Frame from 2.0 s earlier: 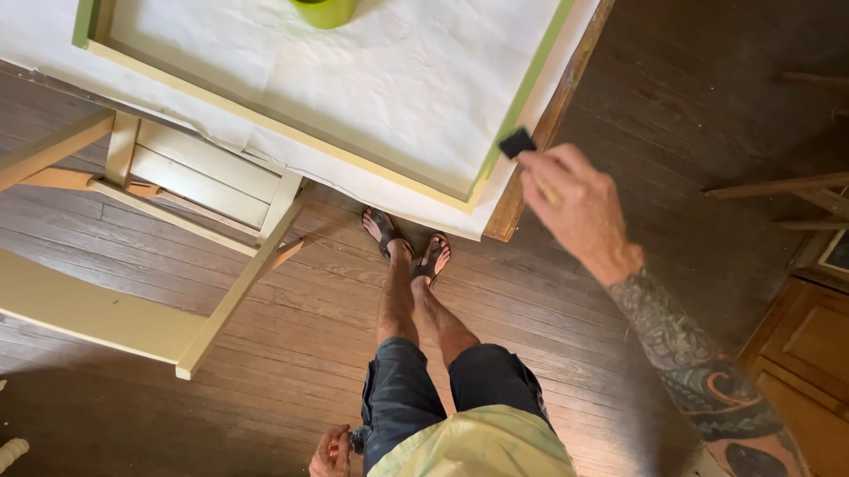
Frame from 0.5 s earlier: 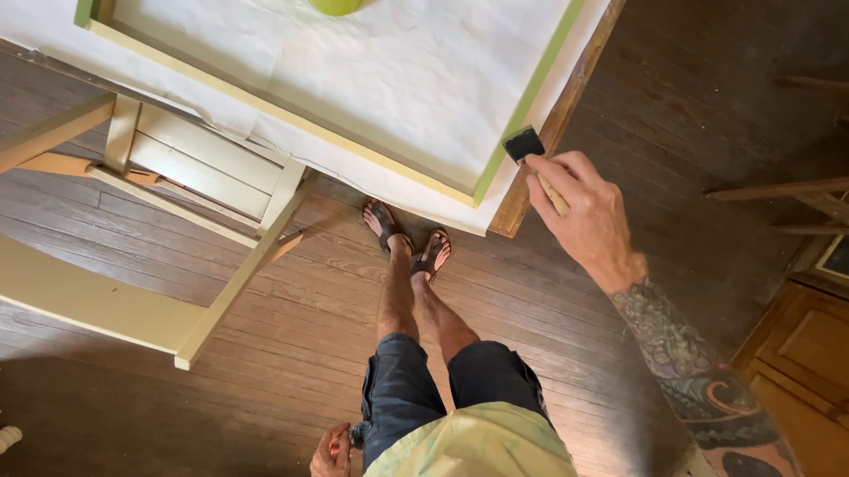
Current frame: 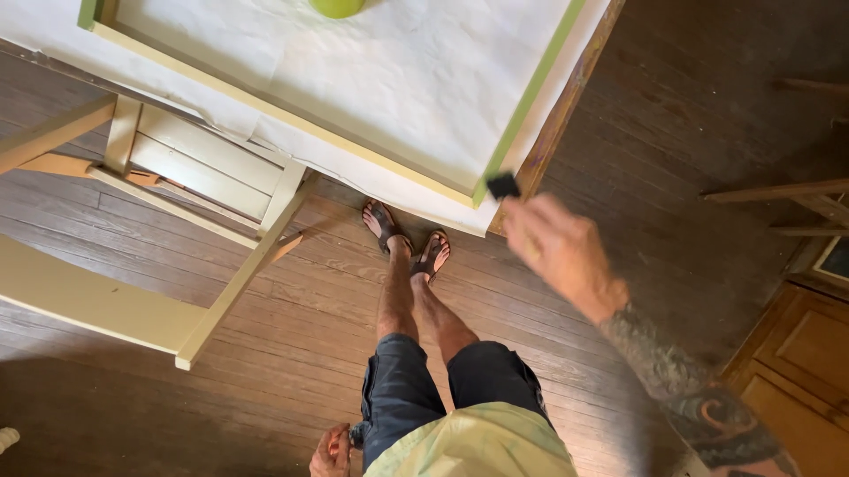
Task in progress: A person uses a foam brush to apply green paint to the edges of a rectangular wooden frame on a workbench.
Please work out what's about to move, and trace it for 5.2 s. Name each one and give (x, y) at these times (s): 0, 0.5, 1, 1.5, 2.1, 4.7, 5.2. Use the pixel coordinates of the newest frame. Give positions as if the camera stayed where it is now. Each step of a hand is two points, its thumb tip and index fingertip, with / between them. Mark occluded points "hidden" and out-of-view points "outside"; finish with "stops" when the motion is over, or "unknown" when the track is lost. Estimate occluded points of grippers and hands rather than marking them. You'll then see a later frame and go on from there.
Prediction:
foam brush with wooden handle: (515, 209) (529, 179) (519, 173) (567, 177) (516, 178) outside outside
left hand: (347, 435)/(330, 426) (346, 436)/(348, 428) stops
right hand: (511, 227)/(509, 203) (525, 171)/(520, 182) (515, 170)/(510, 174) (554, 166)/(550, 167) (507, 171)/(532, 201) outside outside

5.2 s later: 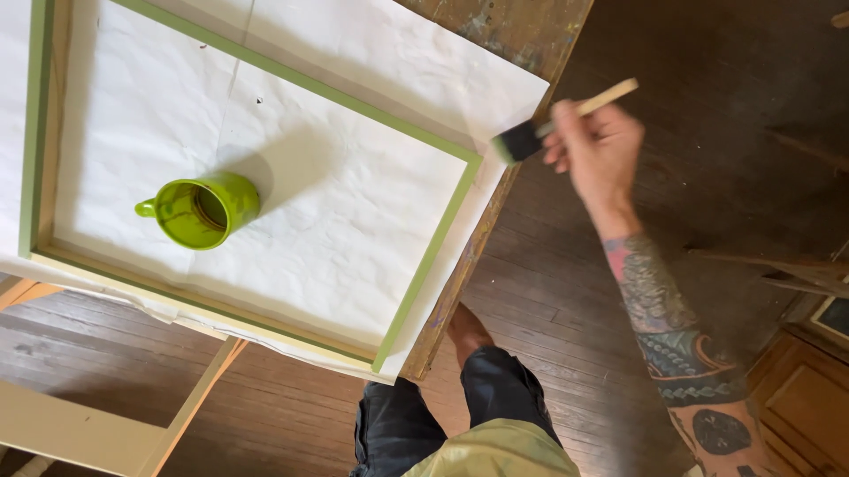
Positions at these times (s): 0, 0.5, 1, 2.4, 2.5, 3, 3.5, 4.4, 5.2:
foam brush with wooden handle: (562, 122) (410, 190) (154, 222) (249, 130) (242, 149) (83, 290) (39, 282) outside outside
right hand: (563, 106)/(559, 120) (406, 180)/(408, 185) (142, 222)/(150, 216) (244, 114)/(262, 135) (233, 127)/(250, 151) (72, 294)/(84, 288) (24, 286)/(46, 281) outside outside

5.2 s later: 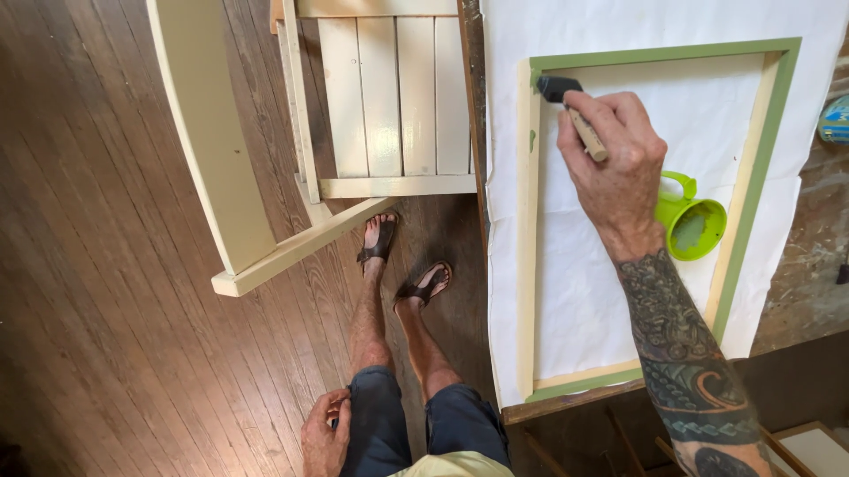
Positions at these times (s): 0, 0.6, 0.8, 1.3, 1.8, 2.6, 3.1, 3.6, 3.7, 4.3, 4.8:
foam brush with wooden handle: (573, 114) (560, 110) (609, 103) (564, 180) (566, 170) (641, 62) (612, 17) outside (613, 21) (643, 51) (575, 123)
right hand: (569, 110)/(568, 94) (555, 106)/(555, 92) (600, 90)/(598, 94) (557, 173)/(556, 171) (561, 170)/(560, 156) (628, 47)/(622, 58) (605, 3)/(601, 16) outside (604, 4)/(596, 24) (632, 39)/(635, 47) (574, 124)/(576, 100)

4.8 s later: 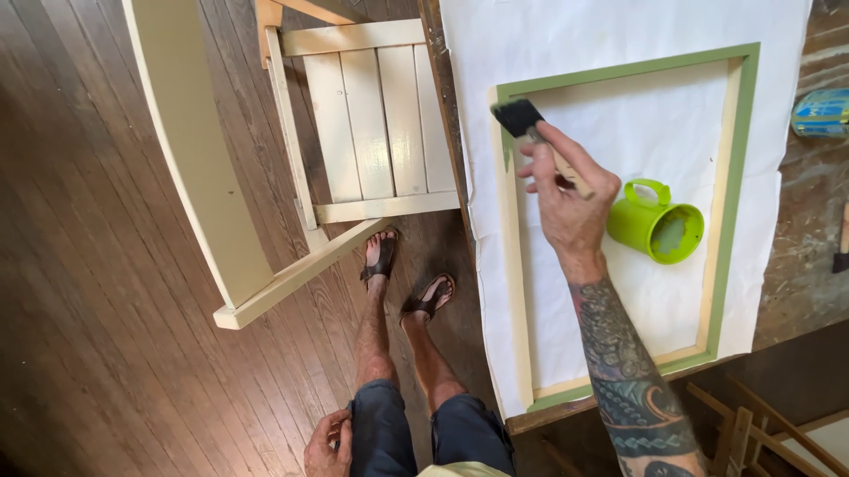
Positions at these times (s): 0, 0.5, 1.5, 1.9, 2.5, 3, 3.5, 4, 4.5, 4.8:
foam brush with wooden handle: (541, 146) (529, 157) (547, 248) (543, 253) (560, 183) (549, 173) (551, 184) (555, 227) (569, 287) (561, 292)
left hand: (345, 420)/(350, 413) (345, 424)/(348, 417) (359, 433)/(362, 425) (365, 441)/(368, 431) (381, 445)/(385, 436) (385, 446)/(388, 438) (384, 446)/(386, 435) (369, 444)/(374, 436) (423, 476)/(425, 468) outside
right hand: (540, 148)/(540, 124) (529, 163)/(531, 137) (548, 252)/(542, 233) (544, 259)/(535, 240) (552, 184)/(551, 172) (545, 176)/(543, 155) (546, 191)/(545, 168) (551, 232)/(544, 212) (567, 293)/(567, 284) (556, 303)/(550, 295)

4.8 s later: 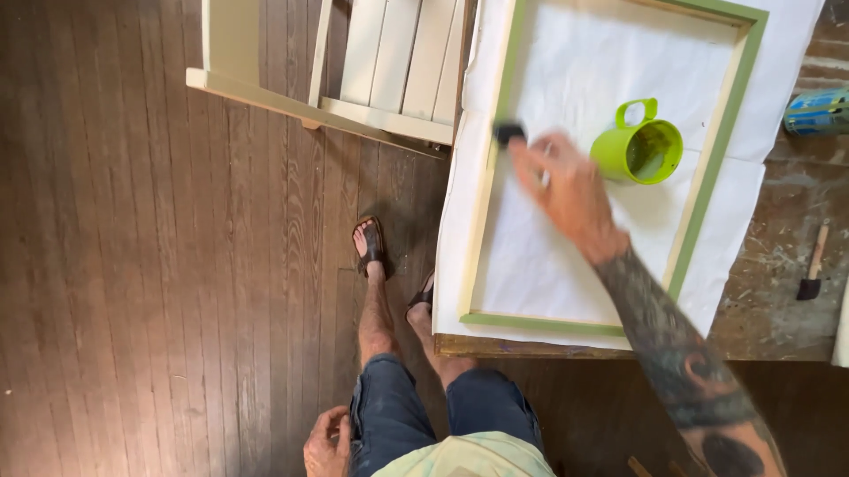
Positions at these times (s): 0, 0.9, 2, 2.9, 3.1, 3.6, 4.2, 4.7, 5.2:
foam brush with wooden handle: (524, 154) (531, 147) (548, 136) (525, 178) (531, 157) (518, 172) (525, 162) (517, 196) (513, 205)
left hand: (343, 418)/(346, 411) (353, 433)/(356, 425) (348, 431)/(350, 424) (399, 445)/(399, 437) (404, 444)/(401, 435) (405, 449)/(405, 440) stops
right hand: (516, 165)/(513, 156) (525, 150)/(519, 140) (548, 140)/(542, 126) (520, 180)/(541, 198) (531, 165)/(542, 176) (520, 185)/(507, 173) (524, 173)/(511, 159) (516, 208)/(504, 193) (514, 219)/(500, 205)

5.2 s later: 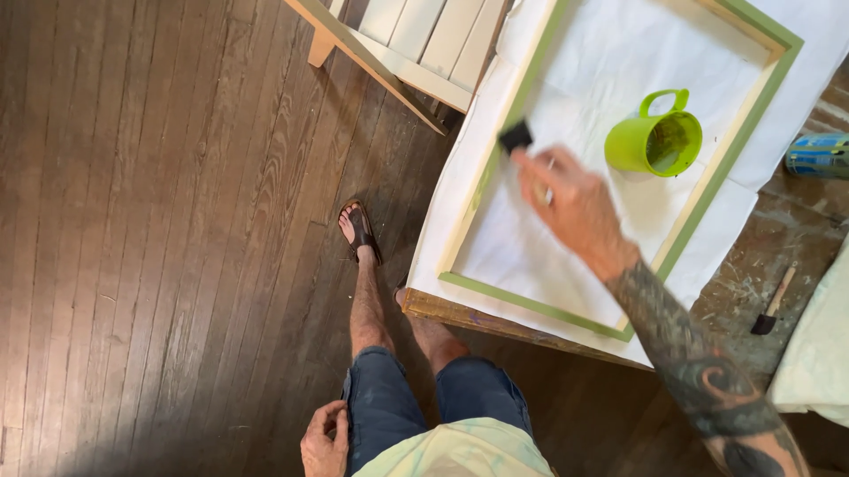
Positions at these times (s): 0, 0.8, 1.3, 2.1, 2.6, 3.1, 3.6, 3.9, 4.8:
foam brush with wooden handle: (528, 159) (457, 240) (464, 237) (444, 264) (457, 247) (452, 262) (488, 217) (487, 229) (510, 207)
left hand: (341, 410)/(343, 402) (344, 416)/(348, 406) (380, 438)/(382, 427) (390, 445)/(391, 434) stops
right hand: (525, 175)/(515, 156) (453, 237)/(460, 253) (458, 237)/(463, 252) (440, 268)/(442, 268) (454, 254)/(452, 250) (446, 267)/(453, 265) (481, 221)/(481, 221) (481, 232)/(478, 231) (495, 215)/(495, 211)

